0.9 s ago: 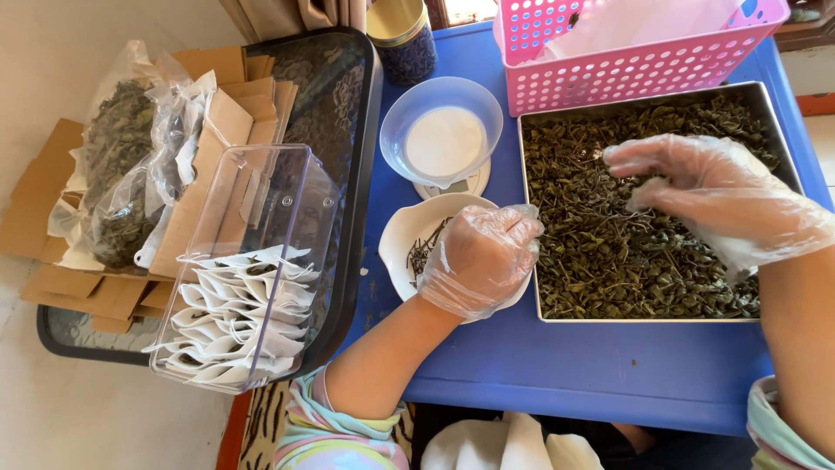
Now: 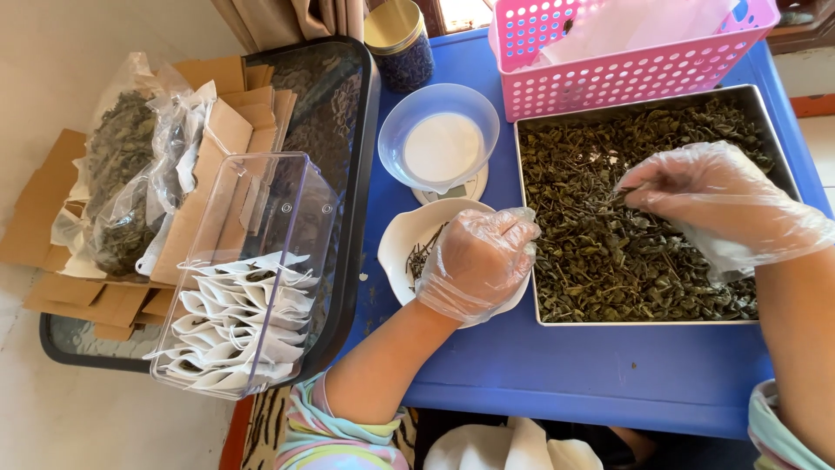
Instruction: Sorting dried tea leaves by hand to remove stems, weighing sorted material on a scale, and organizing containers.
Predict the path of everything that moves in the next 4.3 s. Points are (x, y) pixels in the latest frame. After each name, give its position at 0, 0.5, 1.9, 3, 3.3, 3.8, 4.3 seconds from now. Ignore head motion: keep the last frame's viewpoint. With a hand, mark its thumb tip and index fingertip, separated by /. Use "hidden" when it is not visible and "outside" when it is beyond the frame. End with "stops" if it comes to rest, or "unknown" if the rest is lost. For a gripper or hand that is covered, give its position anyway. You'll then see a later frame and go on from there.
left hand: (525, 241)/(537, 227) (525, 240)/(543, 220) (453, 238)/(456, 225) (483, 235)/(496, 227) stops
right hand: (638, 200)/(620, 195) (630, 197)/(606, 187) (721, 173)/(683, 157) (622, 220)/(600, 203) (652, 200)/(612, 176) (587, 237)/(575, 224) (625, 204)/(613, 205)

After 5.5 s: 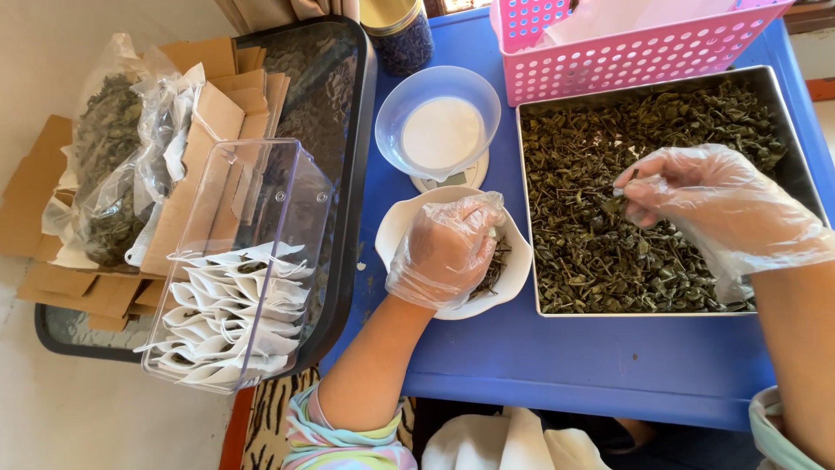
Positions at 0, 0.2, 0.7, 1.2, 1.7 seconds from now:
dried tea stem: (626, 200) (616, 205) (554, 237) (531, 233) hidden
left hand: (487, 224)/(497, 213) (488, 224)/(499, 215) (549, 268)/(551, 210) (522, 244)/(531, 209) (459, 230)/(471, 206)
right hand: (629, 187)/(619, 191) (624, 191)/(610, 195) (570, 233)/(561, 230) (561, 244)/(563, 220) (618, 192)/(610, 167)

